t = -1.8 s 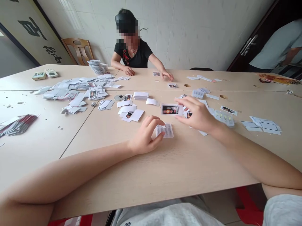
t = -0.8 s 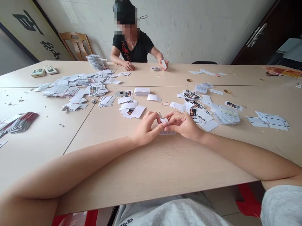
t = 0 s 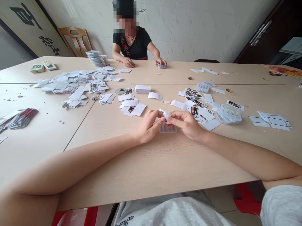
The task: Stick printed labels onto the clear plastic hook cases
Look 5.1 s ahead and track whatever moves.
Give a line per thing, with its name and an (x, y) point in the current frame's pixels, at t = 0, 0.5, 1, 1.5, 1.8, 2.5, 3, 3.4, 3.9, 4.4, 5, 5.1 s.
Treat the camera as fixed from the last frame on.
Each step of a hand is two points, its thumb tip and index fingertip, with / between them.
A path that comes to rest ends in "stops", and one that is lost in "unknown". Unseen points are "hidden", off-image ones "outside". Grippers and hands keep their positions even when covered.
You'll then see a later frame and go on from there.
black printed label: (165, 116) (166, 115) (163, 115) (164, 118) (161, 112) (158, 106) (155, 103) (153, 103) (156, 105) (170, 103) (163, 115) (164, 114)
white label backing paper: (168, 116) (168, 116) (167, 118) (168, 118) (169, 112) (169, 107) (171, 106) (175, 97) (175, 103) stops
left hand: (164, 118)/(163, 122) (166, 123)/(163, 128) (162, 125)/(162, 128) (161, 121)/(160, 126) (157, 113)/(158, 119) (153, 108)/(152, 113) (151, 105)/(147, 109) (148, 104)/(144, 108) (153, 107)/(151, 112) (155, 109)/(159, 115) (158, 113)/(154, 121) (159, 113)/(155, 120)
right hand: (169, 120)/(166, 121) (168, 122)/(170, 127) (168, 123)/(175, 129) (170, 118)/(174, 125) (172, 112)/(174, 118) (176, 108)/(179, 114) (177, 106)/(180, 112) (182, 99)/(184, 103) (179, 102)/(180, 106) (173, 118)/(166, 110) (174, 119)/(165, 114) (174, 118)/(167, 115)

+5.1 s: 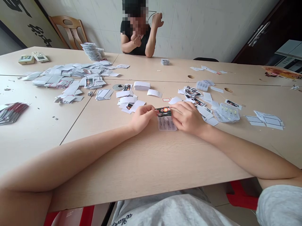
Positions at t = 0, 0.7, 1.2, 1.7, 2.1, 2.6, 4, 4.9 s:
black printed label: (163, 112) (160, 112) (166, 116) stops
left hand: (158, 111)/(154, 118) (157, 111)/(152, 117) (161, 115)/(157, 120) (162, 116)/(158, 122) (163, 115)/(158, 121) (163, 114)/(158, 120) (164, 116)/(158, 122) (164, 116)/(158, 122)
right hand: (173, 116)/(166, 112) (174, 112)/(172, 114) (173, 114)/(176, 119) (172, 116)/(176, 120) (171, 111)/(171, 116) (172, 113)/(173, 117) (173, 114)/(178, 121) (174, 114)/(179, 121)

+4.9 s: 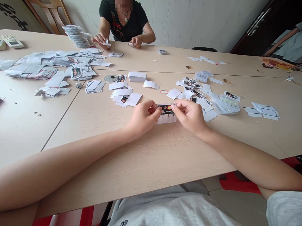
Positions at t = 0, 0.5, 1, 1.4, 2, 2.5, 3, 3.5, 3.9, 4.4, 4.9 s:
clear plastic hook case: (167, 116) (167, 116) (166, 113) (172, 112) (167, 114) (168, 121) (166, 123) (167, 83) (158, 56) stops
black printed label: (166, 110) (166, 110) (166, 106) (172, 105) (167, 107) (170, 113) (168, 116) (170, 80) (156, 55) stops
clear plastic hook case: hidden hidden hidden hidden hidden hidden hidden hidden hidden (228, 100) (166, 124)
left hand: (162, 109)/(156, 116) (162, 109)/(156, 116) (159, 107)/(153, 113) (163, 106)/(153, 114) (163, 109)/(159, 114) (166, 114)/(160, 117) (166, 109)/(158, 118) (159, 101)/(160, 106) (156, 114)/(162, 111) stops
right hand: (173, 107)/(178, 114) (173, 107)/(178, 115) (171, 104)/(175, 108) (177, 100)/(177, 108) (170, 112)/(171, 110) (174, 100)/(167, 120) (169, 106)/(171, 121) (173, 82)/(173, 88) (200, 80)/(198, 75) (224, 107)/(220, 90) (202, 98)/(198, 89)

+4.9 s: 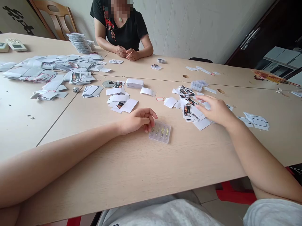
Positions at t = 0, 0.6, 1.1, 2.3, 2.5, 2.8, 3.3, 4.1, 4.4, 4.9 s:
clear plastic hook case: (160, 132) (165, 135) (154, 141) stops
black printed label: (187, 110) (189, 113) (166, 115) (167, 119) (167, 119) (167, 120) (167, 120) (165, 122) (163, 124) (166, 135)
white label backing paper: hidden hidden hidden (156, 119) (156, 119) (156, 119) (155, 119) (153, 117) (154, 121) (160, 131)
left hand: (149, 123)/(156, 120) (158, 141)/(162, 136) (165, 135)/(167, 127) (157, 128)/(164, 116) (158, 127)/(164, 116) (158, 127)/(163, 116) (159, 124)/(161, 116) (156, 121)/(160, 114) (153, 129)/(158, 119) (158, 140)/(164, 128)
right hand: (196, 107)/(193, 98) (189, 108)/(186, 101) (174, 116)/(176, 111) (175, 117)/(174, 110) (176, 116)/(173, 109) (176, 119)/(174, 110) (176, 120)/(172, 115) (177, 124)/(174, 118) (170, 130)/(167, 119) (168, 136)/(166, 132)

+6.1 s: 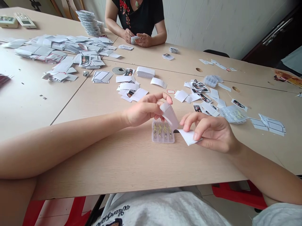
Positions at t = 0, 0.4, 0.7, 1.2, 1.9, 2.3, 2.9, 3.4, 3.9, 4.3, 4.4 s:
clear plastic hook case: (163, 132) (163, 132) (163, 132) (163, 132) (163, 132) (163, 132) (163, 131) (163, 131) (164, 127) (165, 116) (165, 116)
black printed label: (188, 136) (192, 116) (182, 118) (176, 122) (173, 116) (185, 102) (171, 110) (171, 111) (175, 106) (182, 104) (179, 110)
white label backing paper: (170, 116) (135, 85) (119, 70) stops
left hand: (163, 115)/(170, 105) (132, 64)/(123, 60) (165, 96)/(156, 94) (172, 119)/(167, 121) (168, 113)/(163, 116) (158, 123)/(159, 119) (157, 120)/(156, 124) (114, 62)/(108, 59) (156, 114)/(158, 104) (159, 126)/(161, 110) (160, 125)/(162, 109)
right hand: (195, 142)/(197, 144) (190, 122)/(192, 109) (179, 125)/(179, 103) (175, 127)/(174, 108) (181, 117)/(184, 124) (183, 114)/(185, 111) (170, 146)/(170, 111) (171, 145)/(170, 112) (171, 141)/(174, 108) (178, 124)/(179, 109) (182, 114)/(176, 111)

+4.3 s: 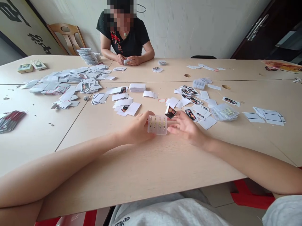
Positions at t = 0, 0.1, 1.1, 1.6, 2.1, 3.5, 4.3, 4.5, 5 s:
clear plastic hook case: (158, 125) (159, 125) (163, 129) (163, 128) (165, 128) stops
black printed label: (170, 112) (169, 118) (164, 123) stops
left hand: (155, 135)/(155, 120) (156, 134)/(156, 119) (162, 122)/(155, 125) (160, 120)/(154, 124) (161, 122)/(154, 127) (160, 123)/(155, 128) (159, 124)/(154, 128) (159, 124)/(154, 128) (160, 120)/(150, 125)
right hand: (169, 131)/(169, 117) (171, 121)/(167, 119) (169, 124)/(171, 129) (171, 122)/(172, 128) (171, 122)/(178, 130) (171, 122)/(178, 129) (171, 122)/(178, 129) (171, 122)/(179, 129) (174, 120)/(190, 127)

